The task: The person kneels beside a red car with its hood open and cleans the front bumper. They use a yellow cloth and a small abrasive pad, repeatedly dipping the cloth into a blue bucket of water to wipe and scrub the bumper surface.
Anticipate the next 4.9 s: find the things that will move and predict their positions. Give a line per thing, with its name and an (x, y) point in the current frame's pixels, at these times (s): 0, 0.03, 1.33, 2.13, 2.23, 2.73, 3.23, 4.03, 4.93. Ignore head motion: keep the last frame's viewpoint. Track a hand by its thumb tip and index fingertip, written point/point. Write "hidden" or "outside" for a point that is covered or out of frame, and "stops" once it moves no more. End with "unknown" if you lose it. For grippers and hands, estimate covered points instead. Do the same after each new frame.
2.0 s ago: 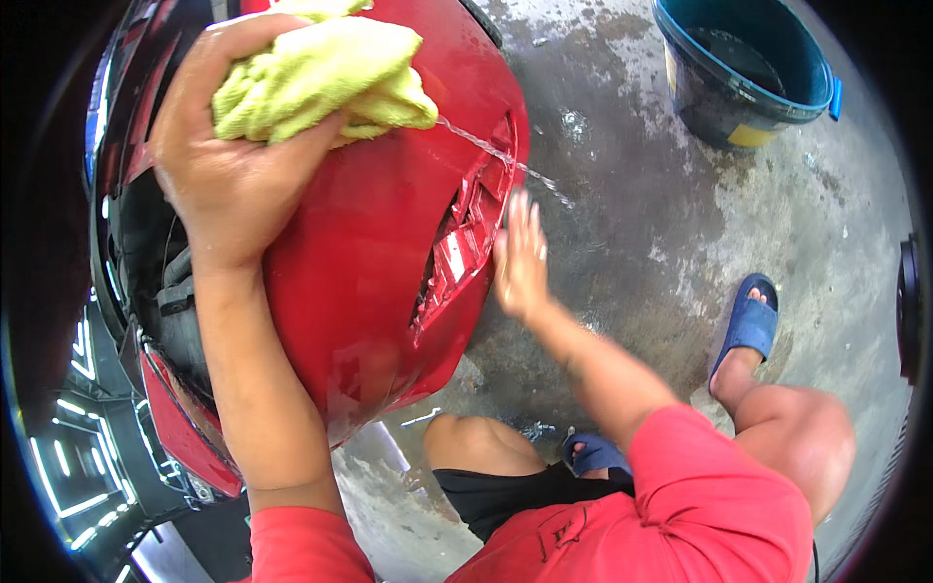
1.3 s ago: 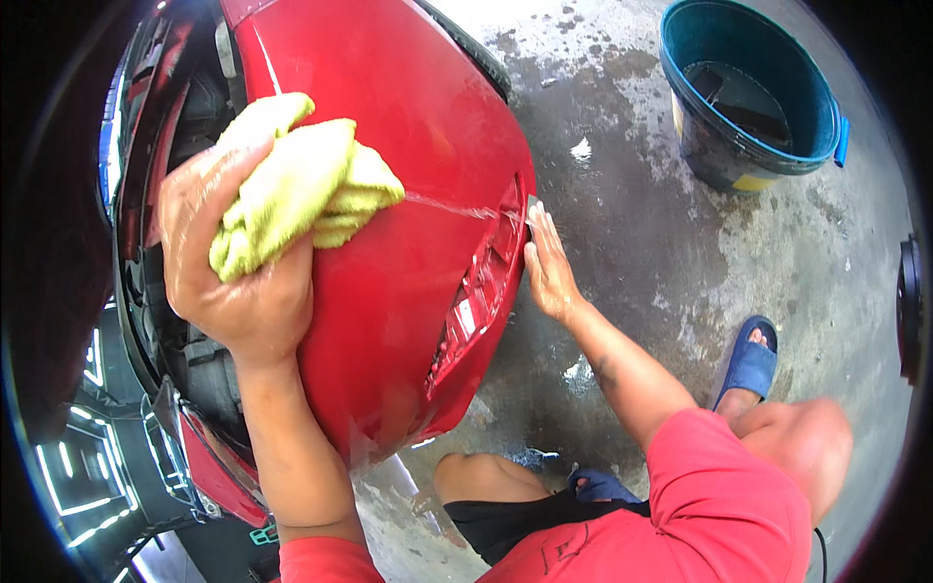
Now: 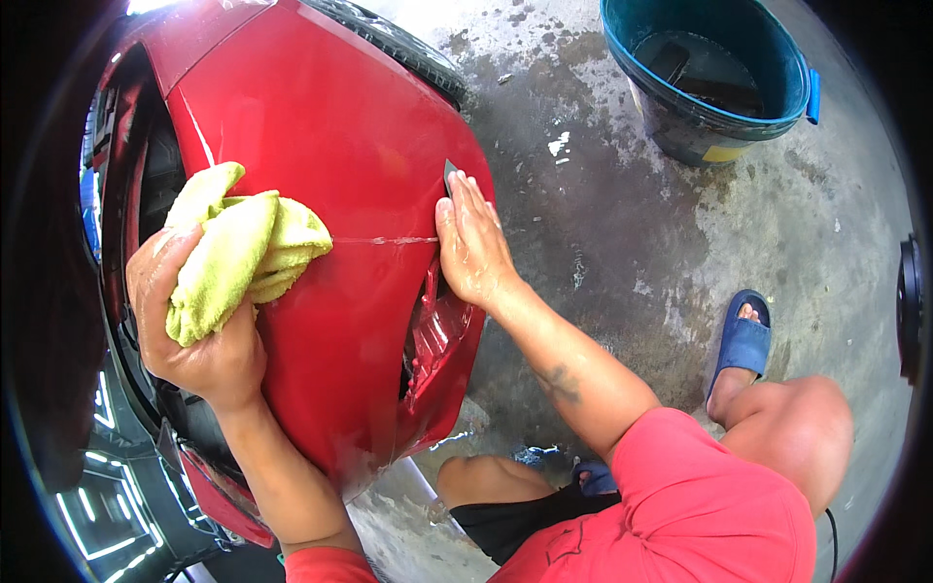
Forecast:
yellow cloth: (241, 251) (245, 246) (256, 234) (224, 222) (223, 222) (228, 221) (212, 229) (196, 262) (177, 263)
small gray abrasive pad: (450, 178) (458, 172) (442, 192) (411, 263) (397, 327) (422, 220) (382, 358) (361, 407) (329, 378)
left hand: (226, 264)/(191, 223) (229, 259)/(192, 218) (258, 226)/(184, 151) (272, 219)/(210, 205) (272, 219)/(210, 204) (267, 219)/(219, 215) (248, 224)/(197, 231) (211, 247)/(195, 258) (168, 247)/(172, 247)
right hand: (441, 202)/(458, 174) (453, 191)/(469, 168) (412, 219)/(457, 180) (368, 313)/(427, 243) (357, 380)/(412, 292) (388, 276)/(437, 203) (359, 435)/(378, 349) (349, 472)/(348, 386) (321, 450)/(322, 352)

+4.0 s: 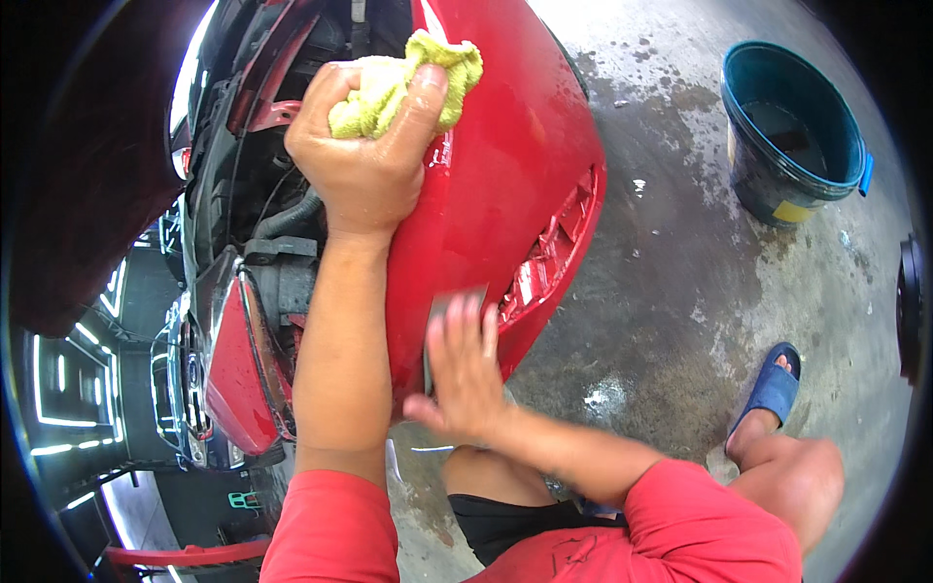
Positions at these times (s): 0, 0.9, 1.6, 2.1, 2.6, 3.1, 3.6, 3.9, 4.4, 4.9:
yellow cloth: (404, 87) (378, 82) (364, 102) (380, 104) (401, 92) (388, 119) (399, 112) (393, 115) (421, 92) (397, 112)
small gray abrasive pad: (449, 315) (441, 265) (456, 178) (472, 224) (492, 145) (434, 54) outside (471, 24) outside (432, 24)
left hand: (434, 80)/(400, 86) (389, 61)/(377, 71) (371, 86)/(353, 81) (389, 99)/(371, 89) (406, 89)/(382, 84) (403, 113)/(380, 98) (401, 118)/(377, 100) (408, 118)/(383, 100) (427, 105)/(398, 87) (412, 115)/(383, 96)
right hand: (404, 383)/(444, 289) (395, 341)/(443, 240) (411, 252)/(455, 147) (434, 296)/(459, 189) (477, 210)/(486, 118) (437, 124)/(446, 46) (415, 70)/(435, 15) (452, 69)/(475, 32) outside (402, 27)/(454, 11)

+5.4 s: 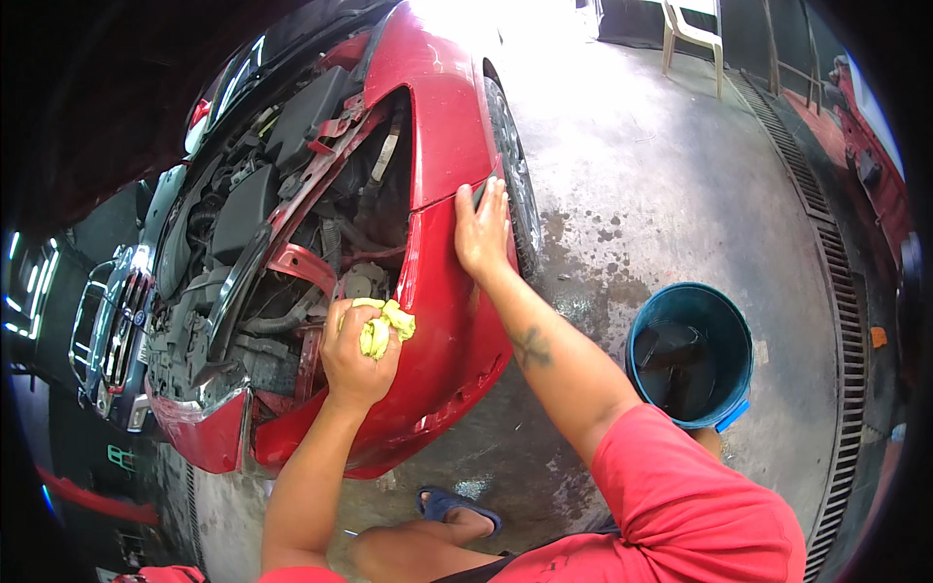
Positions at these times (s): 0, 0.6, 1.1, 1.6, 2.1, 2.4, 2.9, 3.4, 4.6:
yellow cloth: (383, 326) (370, 334) (364, 333) (367, 330) (369, 330) (372, 330) (361, 331) (395, 315) (383, 320)
small gray abrasive pad: (480, 194) (478, 300) (446, 337) (474, 241) (499, 288) (500, 264) (481, 266) (649, 293) hidden
left hand: (388, 330)/(374, 315) (376, 337)/(364, 321) (369, 336)/(361, 318) (367, 333)/(359, 317) (371, 332)/(364, 315) (373, 332)/(365, 315) (374, 332)/(363, 313) (410, 337)/(383, 314) (399, 334)/(370, 311)
right hand: (449, 202)/(488, 187) (459, 309)/(483, 260) (425, 359)/(456, 309) (432, 281)/(469, 250) (481, 291)/(503, 284) (468, 284)/(500, 267) (473, 270)/(489, 251) (661, 295)/(655, 286) (678, 344)/(683, 336)

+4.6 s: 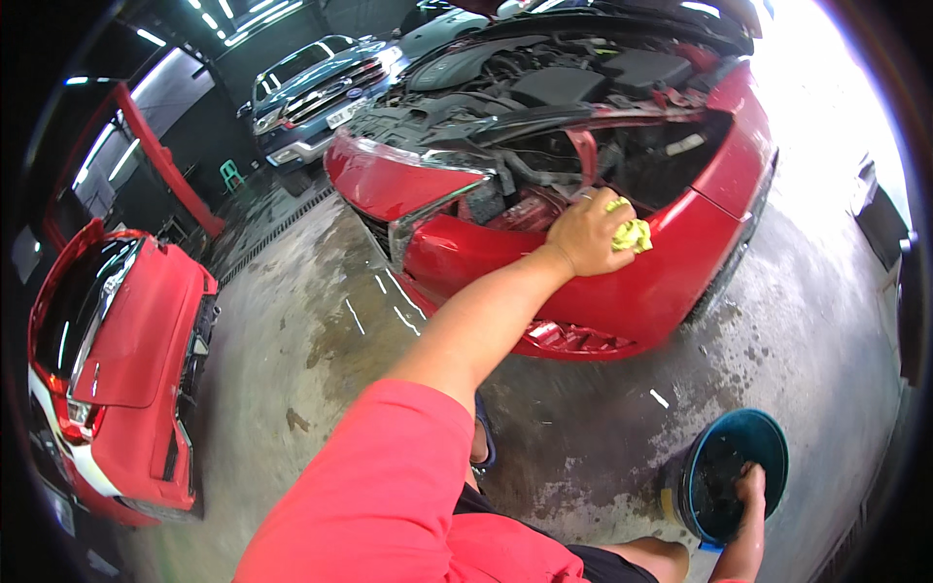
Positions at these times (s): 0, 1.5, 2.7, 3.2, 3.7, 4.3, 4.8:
yellow cloth: (630, 230) (685, 465) (765, 446) (776, 296) (565, 253) (540, 248) (531, 241)
small gray abrasive pad: hidden hidden hidden hidden (728, 394) (534, 296) (591, 277)
left hand: (629, 250)/(629, 217) (690, 491)/(707, 482) (771, 451)/(780, 438) (781, 315)/(797, 265) (563, 272)/(586, 258) (539, 254)/(556, 233) (533, 250)/(550, 225)
right hand: (735, 480)/(743, 478) (745, 486)/(751, 466) (726, 489)/(734, 475) (738, 488)/(740, 483) (734, 391)/(742, 380) (495, 287)/(548, 291) (542, 272)/(596, 276)

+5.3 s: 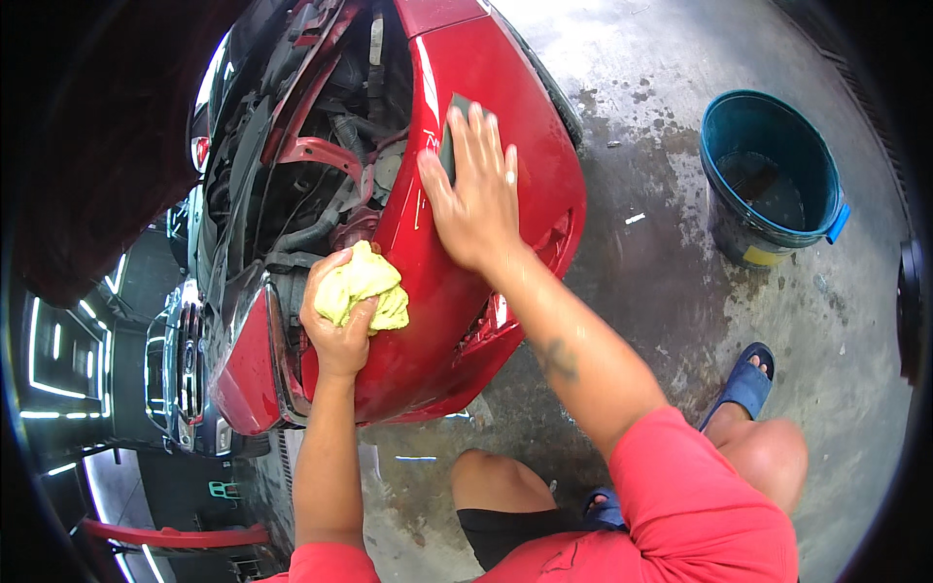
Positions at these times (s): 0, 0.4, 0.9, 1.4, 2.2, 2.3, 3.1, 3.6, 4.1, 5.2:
yellow cloth: (362, 289) (360, 291) (356, 291) (356, 289) (351, 299) (346, 304) (355, 304) (363, 297) stops
small gray abrasive pad: (456, 125) (446, 122) (452, 155) (493, 249) (511, 225) (497, 238) (498, 239) (498, 225) (546, 186) (537, 182)
left hand: (370, 299)/(347, 255) (369, 301)/(343, 259) (363, 301)/(325, 250) (361, 302)/(327, 252) (355, 311)/(322, 261) (349, 316)/(317, 267) (357, 322)/(331, 268) (365, 312)/(340, 263) (368, 318)/(346, 264) (369, 309)/(344, 257)
right hand: (413, 188)/(461, 129) (398, 188)/(451, 125) (413, 214)/(463, 155) (462, 259)/(513, 233) (507, 209)/(543, 198) (481, 233)/(523, 213) (471, 260)/(515, 219) (465, 264)/(507, 215) (527, 197)/(554, 186) (511, 199)/(548, 185)

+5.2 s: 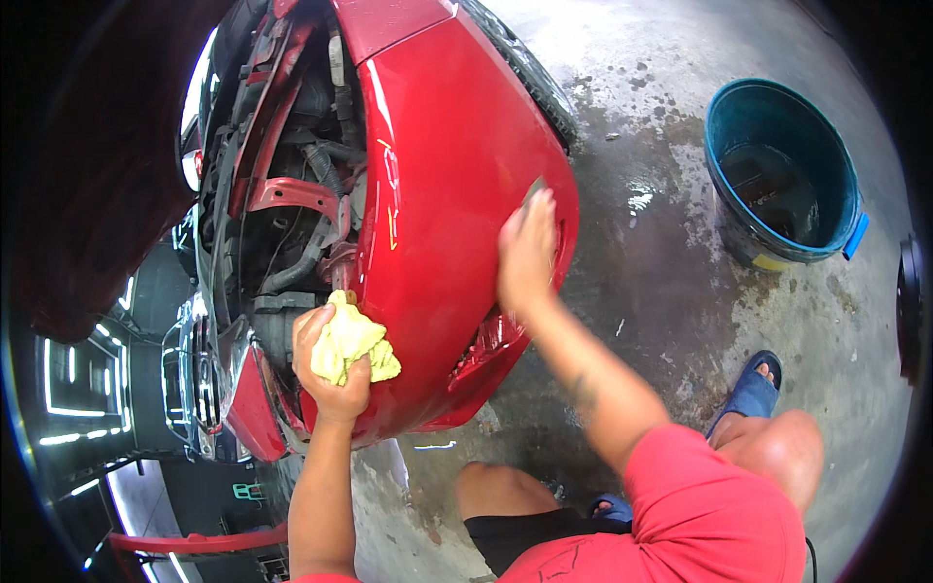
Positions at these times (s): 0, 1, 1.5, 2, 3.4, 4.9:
yellow cloth: (353, 341) (353, 339) (364, 330) (332, 339) (374, 333) (343, 250)
small gray abrasive pad: (532, 195) (489, 156) (546, 166) (451, 253) hidden hidden
left hand: (361, 353)/(329, 308) (362, 356)/(329, 307) (366, 334)/(346, 301) (318, 326)/(322, 314) (392, 337)/(354, 316) (333, 234)/(316, 228)
right hand: (503, 218)/(545, 196) (453, 195)/(500, 144) (510, 204)/(544, 164) (413, 302)/(466, 230) unknown

